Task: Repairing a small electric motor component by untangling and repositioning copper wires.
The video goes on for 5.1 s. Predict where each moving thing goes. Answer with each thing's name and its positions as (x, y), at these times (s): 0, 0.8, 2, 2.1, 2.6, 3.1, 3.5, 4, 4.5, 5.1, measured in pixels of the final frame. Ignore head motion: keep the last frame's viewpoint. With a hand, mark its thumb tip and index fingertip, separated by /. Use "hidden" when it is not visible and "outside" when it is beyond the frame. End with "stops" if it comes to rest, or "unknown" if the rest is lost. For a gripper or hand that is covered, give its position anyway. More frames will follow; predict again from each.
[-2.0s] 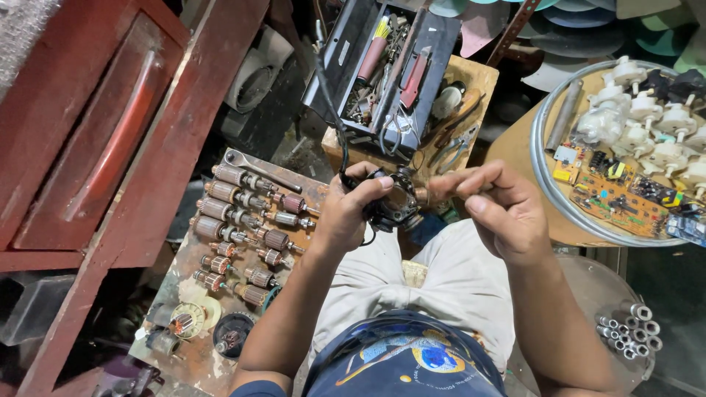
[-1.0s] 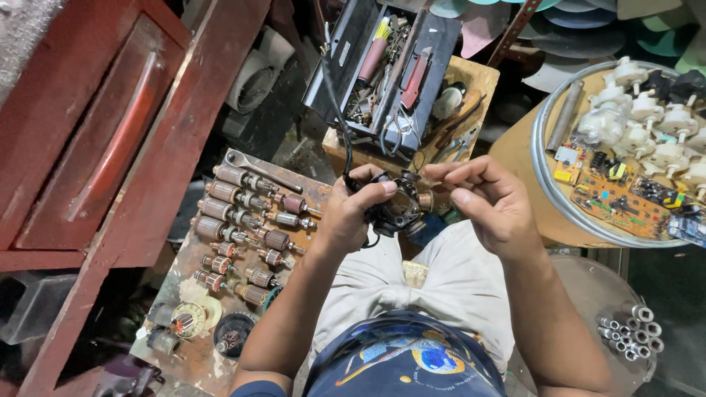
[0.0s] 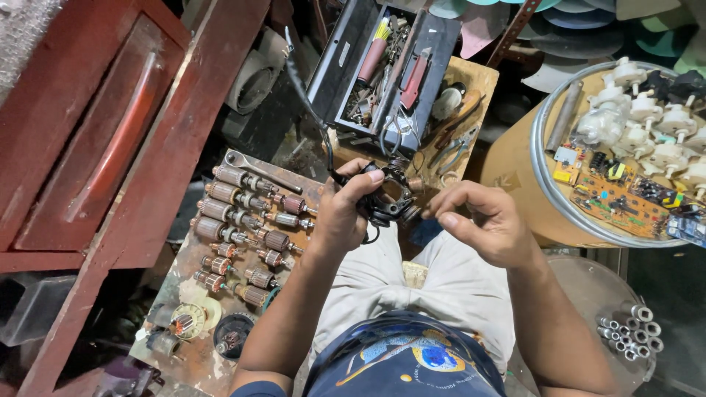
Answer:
left hand: (379, 175)/(379, 176) (380, 177)/(380, 178) (376, 172)/(376, 175) (385, 178)/(384, 181) (379, 173)/(379, 176) (381, 173)/(379, 177) (392, 187)/(389, 185) (378, 171)/(374, 173) (375, 169)/(373, 170) (382, 174)/(381, 173)
right hand: (445, 220)/(441, 219) (434, 205)/(429, 198) (439, 211)/(433, 213) (437, 195)/(430, 196) (441, 218)/(438, 221) (462, 208)/(450, 210) (460, 194)/(450, 185) (447, 208)/(468, 206) (479, 176)/(493, 167) (452, 197)/(459, 154)

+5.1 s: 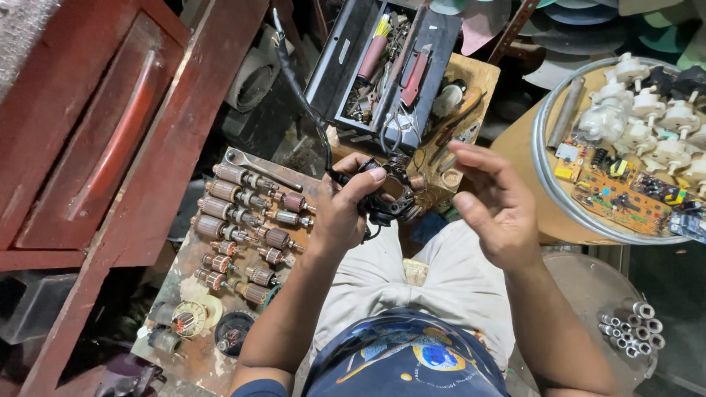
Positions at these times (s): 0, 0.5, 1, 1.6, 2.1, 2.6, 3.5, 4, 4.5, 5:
black motor stator with copper coils and cable: (388, 193) (387, 189) (398, 208) (394, 203) (395, 211) (395, 195) (391, 193) (401, 203) (394, 195) (397, 212)
left hand: (382, 173)/(381, 173) (380, 170)/(376, 171) (394, 193)/(395, 186) (378, 184)/(393, 178) (385, 191)/(398, 187) (394, 179)/(391, 178) (382, 171)/(382, 174) (387, 183)/(397, 181) (389, 178)/(386, 178) (395, 193)/(396, 189)
right hand: (452, 196)/(458, 153) (432, 202)/(424, 195) (440, 182)/(435, 182) (453, 206)/(443, 183) (441, 203)/(430, 202) (445, 215)/(436, 213) (459, 223)/(455, 221) (434, 207)/(439, 192) (447, 197)/(443, 193) (448, 177)/(442, 177)

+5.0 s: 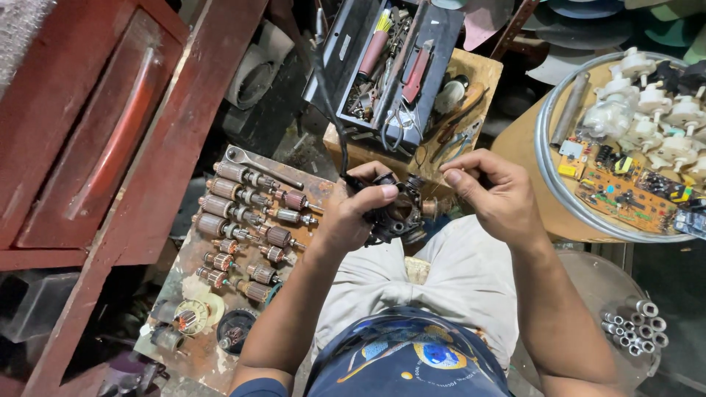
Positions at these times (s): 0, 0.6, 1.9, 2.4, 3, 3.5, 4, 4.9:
black motor stator with copper coils and cable: (397, 210) (367, 181) (388, 194) (396, 197) (383, 188) (394, 190) (404, 209) (389, 190)
left hand: (395, 190)/(396, 186) (349, 157)/(354, 162) (378, 172)/(382, 172) (394, 179)/(393, 178) (369, 163)/(371, 166) (388, 172)/(388, 173) (399, 193)/(400, 187) (378, 172)/(382, 170)
right hand: (449, 174)/(443, 174) (466, 162)/(466, 151) (439, 219)/(437, 221) (471, 195)/(463, 202) (465, 223)/(458, 228) (477, 206)/(472, 208) (459, 195)/(453, 193) (451, 194)/(446, 184)

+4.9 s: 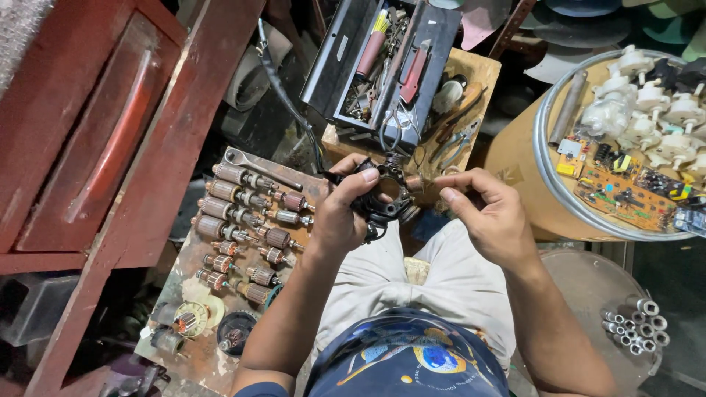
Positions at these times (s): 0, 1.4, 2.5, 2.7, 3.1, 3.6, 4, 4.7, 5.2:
black motor stator with copper coils and cable: (385, 192) (396, 219) (400, 240) (402, 242) (396, 229) (387, 223) (388, 232) (389, 227) (386, 236)
left hand: (373, 174)/(377, 171) (394, 200)/(400, 196) (390, 219)/(398, 216) (392, 221)/(399, 219) (388, 211)/(390, 210) (378, 206)/(377, 209) (374, 215)/(378, 214) (375, 206)/(378, 208) (370, 219)/(379, 214)
right hand: (446, 195)/(441, 185) (442, 200)/(435, 191) (446, 244)/(443, 204) (446, 238)/(438, 233) (438, 265)/(437, 263) (461, 271)/(459, 277) (445, 233)/(435, 206) (437, 259)/(435, 261) (466, 221)/(461, 222)

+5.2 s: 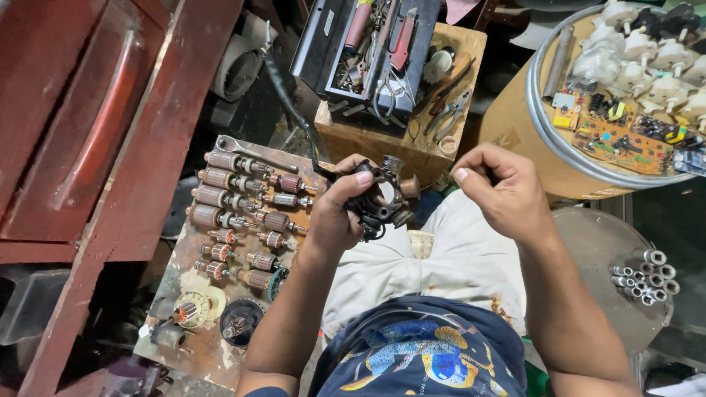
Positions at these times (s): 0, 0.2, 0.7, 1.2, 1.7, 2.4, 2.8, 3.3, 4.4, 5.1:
black motor stator with copper coils and cable: (382, 195) (371, 193) (389, 203) (393, 202) (406, 212) (399, 202) (389, 195) (382, 190) (383, 187) (390, 197)
left hand: (364, 178)/(373, 175) (351, 172)/(359, 171) (370, 181)/(393, 181) (376, 182)/(400, 174) (396, 195)/(398, 192) (390, 188)/(387, 186) (373, 176)/(377, 177) (365, 170)/(369, 172) (370, 169)/(371, 171) (381, 179)/(384, 177)
right hand: (462, 176)/(457, 177) (458, 207)/(454, 212) (430, 206)/(422, 198) (426, 204)/(423, 200) (454, 180)/(448, 177) (455, 176)/(451, 178) (442, 198)/(440, 198) (444, 207)/(441, 209) (443, 214)/(441, 215) (446, 182)/(444, 181)

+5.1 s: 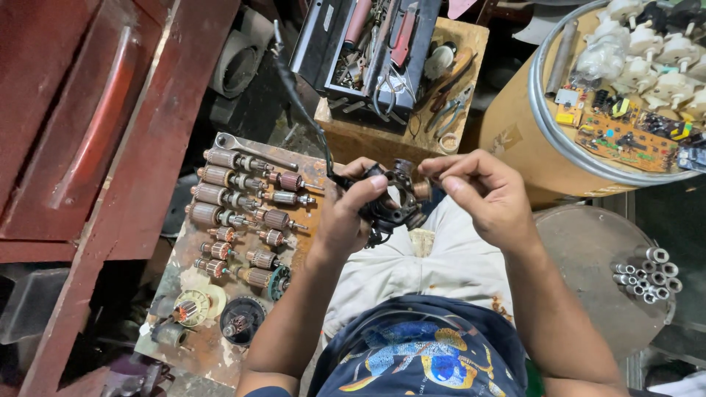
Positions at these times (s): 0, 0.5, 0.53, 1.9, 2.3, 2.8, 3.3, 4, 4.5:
black motor stator with copper coils and cable: (393, 196) (380, 186) (383, 186) (397, 196) (400, 200) (399, 200) (404, 200) (390, 189) (388, 190)
left hand: (384, 178)/(386, 176) (363, 167)/(368, 168) (367, 170)/(371, 170) (391, 181)/(388, 180) (391, 187)/(390, 183) (392, 186)/(390, 183) (395, 185)/(394, 183) (384, 171)/(384, 174) (379, 172)/(380, 174)
right hand: (450, 181)/(448, 181) (444, 206)/(443, 205) (441, 201)/(440, 199) (469, 194)/(472, 177) (443, 189)/(447, 169) (458, 180)/(458, 164) (446, 188)/(442, 173) (477, 197)/(478, 179) (468, 208)/(464, 194)

